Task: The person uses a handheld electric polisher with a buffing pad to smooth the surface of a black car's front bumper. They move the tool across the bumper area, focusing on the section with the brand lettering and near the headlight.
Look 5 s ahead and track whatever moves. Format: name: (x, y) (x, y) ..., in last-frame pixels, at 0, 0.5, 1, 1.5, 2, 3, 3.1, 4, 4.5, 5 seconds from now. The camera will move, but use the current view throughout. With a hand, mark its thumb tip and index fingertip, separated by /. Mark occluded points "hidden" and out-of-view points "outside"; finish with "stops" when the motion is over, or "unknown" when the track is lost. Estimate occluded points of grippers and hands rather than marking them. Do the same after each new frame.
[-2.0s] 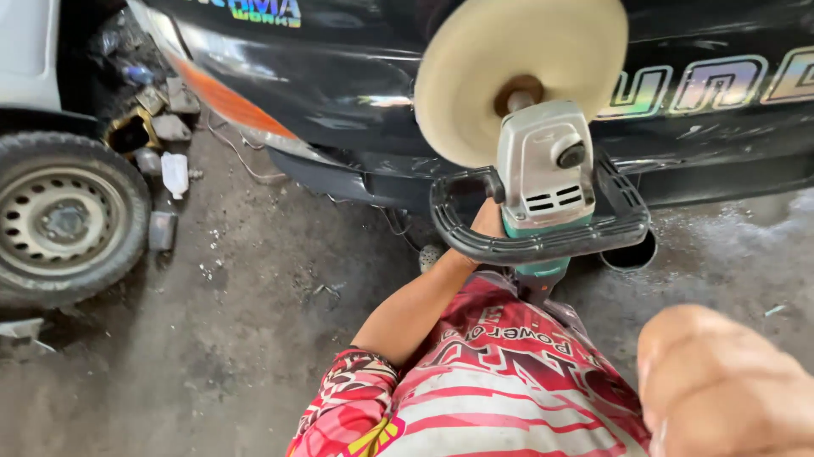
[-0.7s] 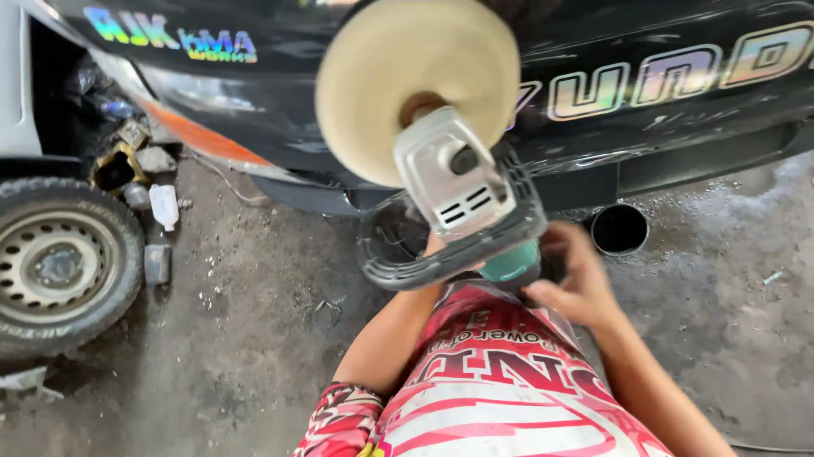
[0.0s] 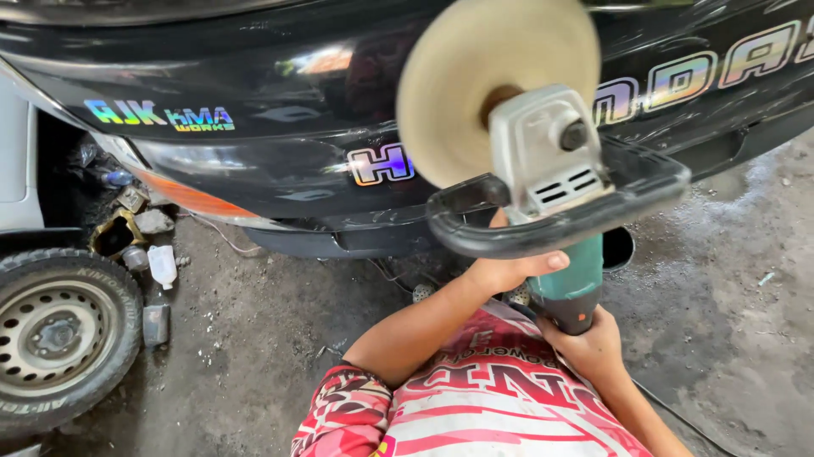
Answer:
green and silver electric polisher with buffing pad: (547, 163) (579, 162) (585, 165) (584, 179) (623, 173) (312, 250) (315, 253) (448, 206) (303, 225) (384, 233)
left hand: (567, 262)/(559, 193) (588, 264)/(578, 213) (578, 239)/(573, 195) (595, 242)/(590, 211) (616, 255)/(616, 227) (337, 309)/(361, 248) (339, 310)/(362, 250) (464, 288)/(485, 252) (332, 286)/(356, 243) (419, 301)/(429, 247)
right hand: (543, 320)/(552, 304) (550, 332)/(558, 317) (535, 299)/(543, 287) (556, 296)/(563, 280) (583, 293)/(592, 280) (442, 315)/(453, 296) (446, 314)/(458, 298) (595, 326)/(591, 316) (430, 339)/(449, 288) (503, 316)/(520, 286)

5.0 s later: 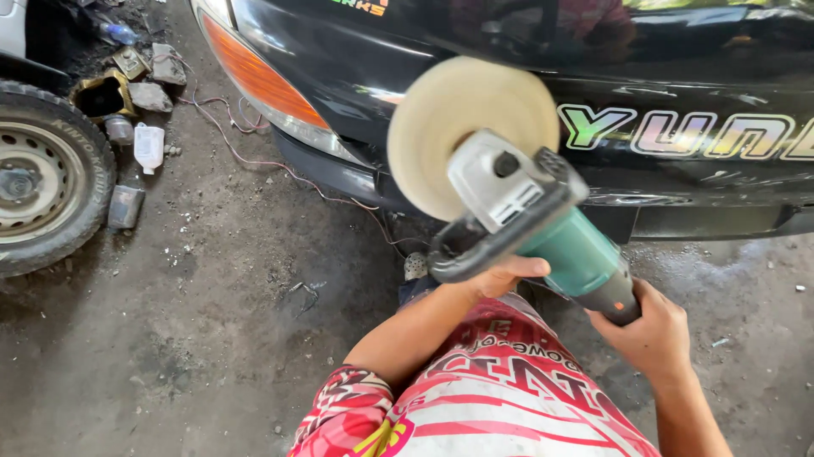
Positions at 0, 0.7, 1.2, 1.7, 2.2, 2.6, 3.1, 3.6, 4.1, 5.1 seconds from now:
green and silver electric polisher with buffing pad: (499, 188) (544, 194) (451, 175) (479, 184) (442, 172) (585, 207) (613, 192) (408, 152) (376, 164) (414, 216)
left hand: (545, 269)/(559, 217) (579, 281)/(587, 228) (499, 256)/(498, 199) (511, 269)/(529, 219) (492, 259)/(504, 193) (629, 296)/(639, 244) (648, 282)/(664, 251) (439, 227)/(456, 178) (416, 225)/(431, 184) (461, 278)/(474, 215)
right hand: (590, 308)/(618, 285) (599, 315)/(624, 300) (543, 282)/(564, 262) (553, 282)/(580, 262) (531, 281)/(559, 247) (642, 341)/(668, 325) (669, 359)/(697, 341) (503, 305)/(522, 264) (481, 286)/(499, 256) (503, 291)/(517, 270)

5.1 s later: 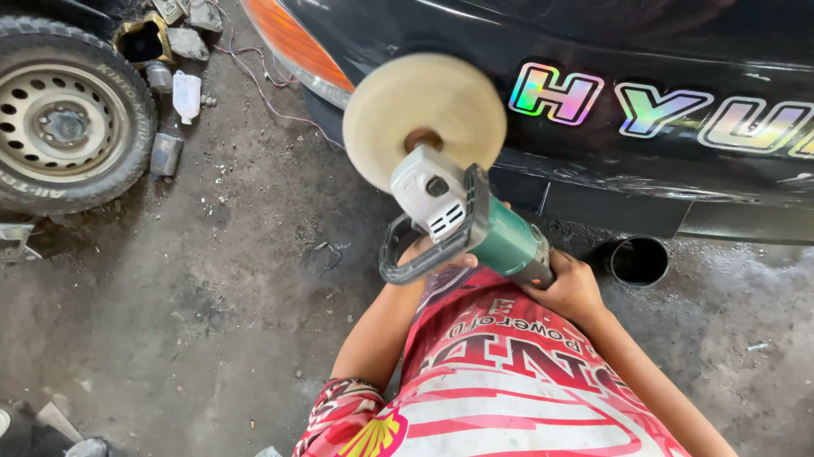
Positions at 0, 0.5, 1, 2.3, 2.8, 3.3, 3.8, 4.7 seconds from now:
green and silver electric polisher with buffing pad: (432, 197) (481, 222) (502, 212) (530, 240) (515, 236) (446, 181) (454, 187) (587, 255)
left hand: (473, 270)/(495, 203) (521, 288)/(541, 223) (561, 303)/(593, 261) (542, 289)/(567, 235) (538, 281)/(554, 223) (481, 262)/(489, 204) (481, 260)/(494, 218) (578, 307)/(591, 294)
right hand: (520, 282)/(538, 261) (553, 297)/(570, 266) (566, 309)/(582, 285) (593, 334)/(591, 310) (588, 321)/(587, 299) (511, 278)/(521, 251) (518, 274)/(530, 250) (556, 302)/(565, 289)

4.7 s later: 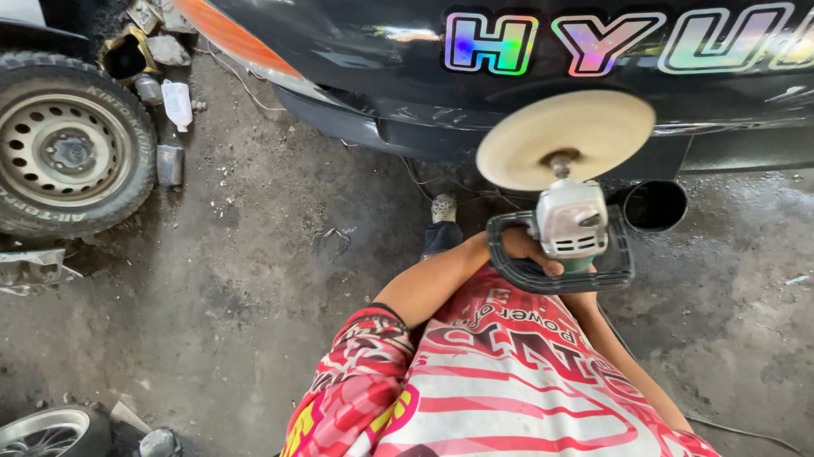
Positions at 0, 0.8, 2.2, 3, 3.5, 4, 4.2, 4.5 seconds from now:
green and silver electric polisher with buffing pad: (570, 216) (375, 182) (339, 164) (253, 122) (333, 138) (205, 86) (186, 79) (244, 90)
left hand: (558, 272)/(573, 257) (475, 266)/(493, 249) (256, 159)/(267, 177) (195, 119)/(210, 135) (241, 113)/(244, 142) (96, 60)/(108, 91) (78, 51)/(86, 82) (145, 64)/(153, 100)
right hand: (546, 267)/(556, 252) (426, 220)/(436, 203) (360, 251)/(380, 240) (303, 219)/(324, 204) (314, 254)/(339, 252) (220, 216)/(253, 207) (210, 217)/(246, 203) (233, 239)/(262, 241)

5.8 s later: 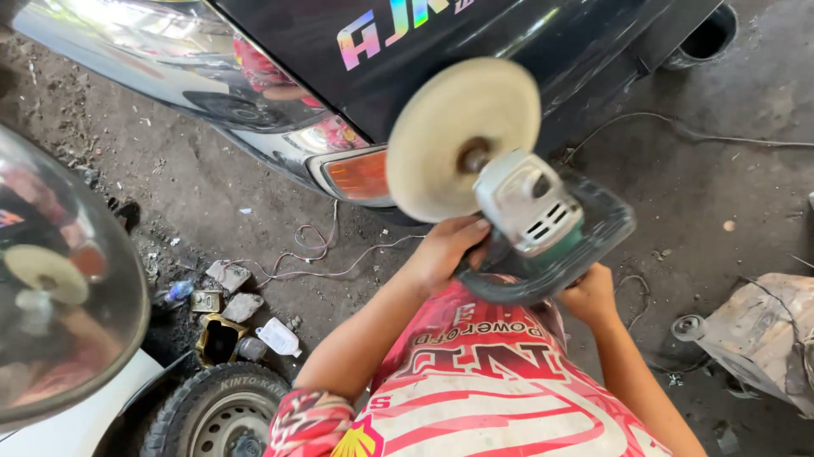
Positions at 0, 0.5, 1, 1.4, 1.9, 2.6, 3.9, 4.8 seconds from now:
green and silver electric polisher with buffing pad: (528, 203) (483, 226) (555, 177) (649, 135) outside outside outside outside
left hand: (481, 220)/(490, 239) (454, 247)/(469, 253) (531, 215)/(538, 224) (629, 165)/(634, 178) outside outside outside outside
right hand: (547, 283)/(552, 270) (514, 270)/(518, 237) (543, 259)/(540, 231) (624, 245)/(625, 211) (784, 147)/(772, 122) outside outside outside

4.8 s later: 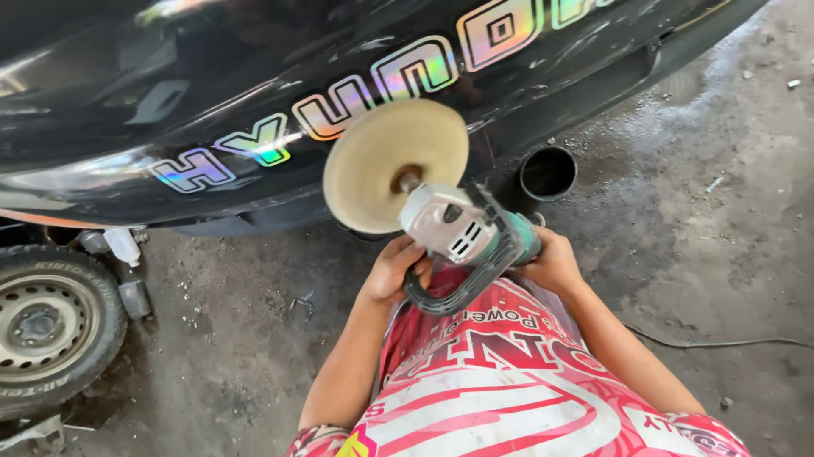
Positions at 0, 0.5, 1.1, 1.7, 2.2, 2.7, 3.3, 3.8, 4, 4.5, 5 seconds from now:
green and silver electric polisher with buffing pad: (445, 222) (578, 159) (430, 225) (421, 224) (530, 183) (388, 246) (495, 205) (429, 230) (421, 236) (520, 196) (513, 197)
left hand: (422, 243)/(435, 246) (539, 184)/(540, 201) (403, 252)/(420, 250) (396, 258)/(413, 263) (488, 212)/(496, 221) (386, 264)/(395, 248) (467, 222)/(471, 228) (415, 246)/(418, 241) (406, 253)/(412, 248) (489, 210)/(488, 224) (489, 214)/(494, 217)
right hand: (507, 264)/(514, 235) (601, 231)/(607, 219) (525, 255)/(527, 224) (527, 256)/(524, 220) (584, 224)/(592, 209) (484, 225)/(482, 199) (535, 230)/(542, 206) (499, 228)/(499, 204) (487, 229)/(488, 209) (530, 228)/(535, 209) (560, 212)/(555, 183)

